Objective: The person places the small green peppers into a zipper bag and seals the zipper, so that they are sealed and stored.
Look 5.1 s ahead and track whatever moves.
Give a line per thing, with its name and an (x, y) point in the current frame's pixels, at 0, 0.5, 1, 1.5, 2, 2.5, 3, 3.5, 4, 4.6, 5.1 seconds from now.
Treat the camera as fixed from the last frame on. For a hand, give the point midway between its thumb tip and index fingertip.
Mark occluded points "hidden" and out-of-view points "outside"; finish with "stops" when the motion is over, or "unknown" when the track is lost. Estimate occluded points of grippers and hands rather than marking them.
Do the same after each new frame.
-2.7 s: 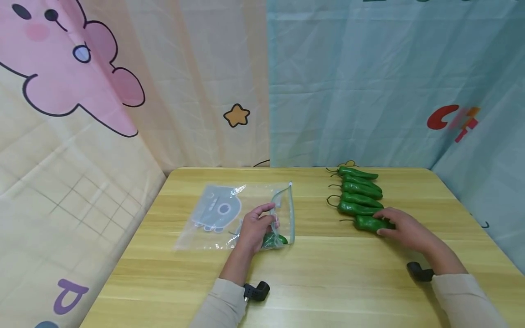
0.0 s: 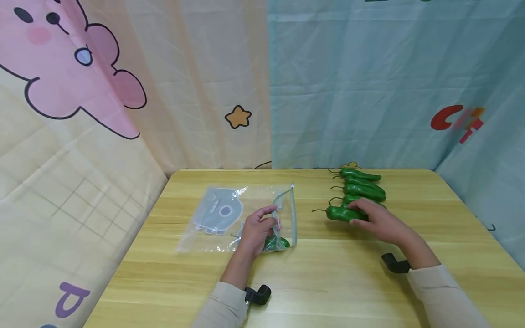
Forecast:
green pepper: (347, 215) (335, 216) (325, 216) (317, 218) (305, 221) (296, 224) (290, 228) (289, 228) (288, 228) (288, 230) (283, 229)
right hand: (348, 217) (335, 218) (325, 218) (316, 219) (304, 222) (293, 225) (286, 230) (284, 229) (292, 225) (294, 229) (285, 229)

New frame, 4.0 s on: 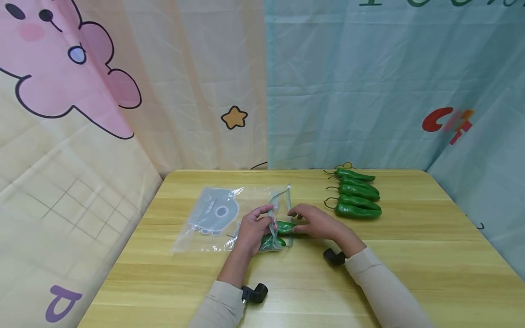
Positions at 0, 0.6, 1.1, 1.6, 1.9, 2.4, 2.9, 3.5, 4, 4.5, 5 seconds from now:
green pepper: (285, 228) (284, 230) (279, 229) (276, 229) stops
right hand: (288, 224) (290, 229) (281, 229) (277, 228) (281, 228) (281, 230) (279, 228) (309, 213) (332, 208) (352, 212) (355, 212)

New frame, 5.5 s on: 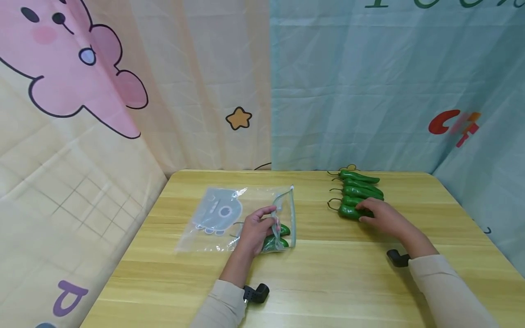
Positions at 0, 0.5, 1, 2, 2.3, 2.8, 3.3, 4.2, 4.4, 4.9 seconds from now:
green pepper: (359, 213) (359, 214) (359, 214) (346, 218) (342, 218) (334, 218) (324, 217) (304, 218) (300, 219) (295, 219)
right hand: (357, 216) (357, 215) (357, 215) (345, 218) (341, 218) (332, 219) (322, 219) (301, 219) (296, 220) (290, 220)

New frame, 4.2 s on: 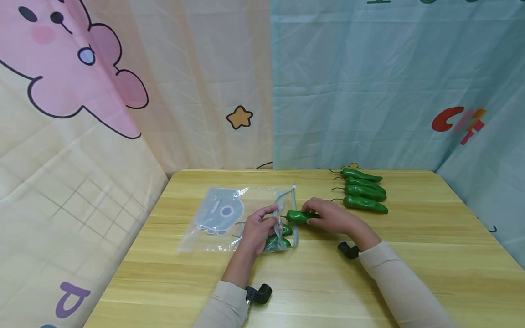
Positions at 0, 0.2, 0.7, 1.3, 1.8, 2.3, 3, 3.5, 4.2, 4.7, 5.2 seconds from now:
green pepper: (307, 218) (303, 219) (297, 219) (297, 220) (298, 220) (297, 220) (294, 218) (288, 217) (282, 218) (277, 215) (276, 216)
right hand: (303, 219) (298, 220) (292, 220) (299, 220) (310, 220) (309, 220) (304, 219) (297, 219) (288, 218) (282, 218) (294, 217)

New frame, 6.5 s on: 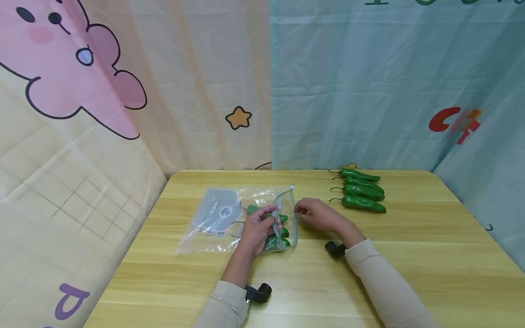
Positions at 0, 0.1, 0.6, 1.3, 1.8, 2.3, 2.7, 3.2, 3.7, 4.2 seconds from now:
right hand: (295, 216) (299, 215) (319, 212) (340, 208) (353, 207) (362, 203) (363, 203) stops

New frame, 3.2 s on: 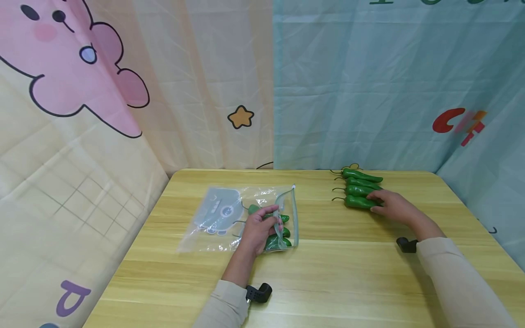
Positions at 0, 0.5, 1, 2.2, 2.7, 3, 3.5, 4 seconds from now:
green pepper: (364, 203) (364, 202) (361, 205) (338, 215) (329, 223) (322, 226) (314, 226) (304, 225)
right hand: (369, 205) (370, 205) (367, 207) (346, 218) (336, 225) (329, 228) (319, 228) (308, 227)

